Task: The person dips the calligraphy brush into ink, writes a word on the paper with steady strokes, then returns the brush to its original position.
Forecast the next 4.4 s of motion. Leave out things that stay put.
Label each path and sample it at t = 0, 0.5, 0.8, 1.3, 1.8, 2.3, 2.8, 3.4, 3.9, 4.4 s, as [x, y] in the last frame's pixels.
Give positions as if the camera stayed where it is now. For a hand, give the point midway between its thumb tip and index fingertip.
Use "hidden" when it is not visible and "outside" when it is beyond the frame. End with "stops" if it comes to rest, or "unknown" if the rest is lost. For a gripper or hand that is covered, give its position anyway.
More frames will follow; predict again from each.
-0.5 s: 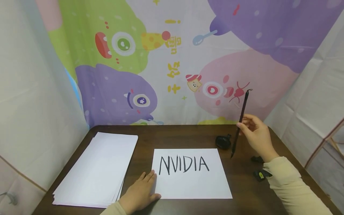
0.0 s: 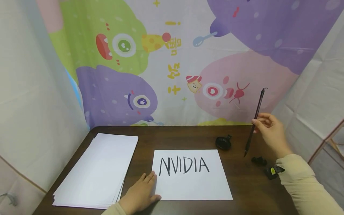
dark calligraphy brush: [254, 123] [261, 128] [263, 135] [261, 145] [260, 149] [258, 151] [258, 153] [257, 155] stops
right hand: [249, 118] [255, 121] [256, 127] [255, 135] [253, 138] [252, 141] [251, 143] [251, 145] [251, 146] [254, 142]

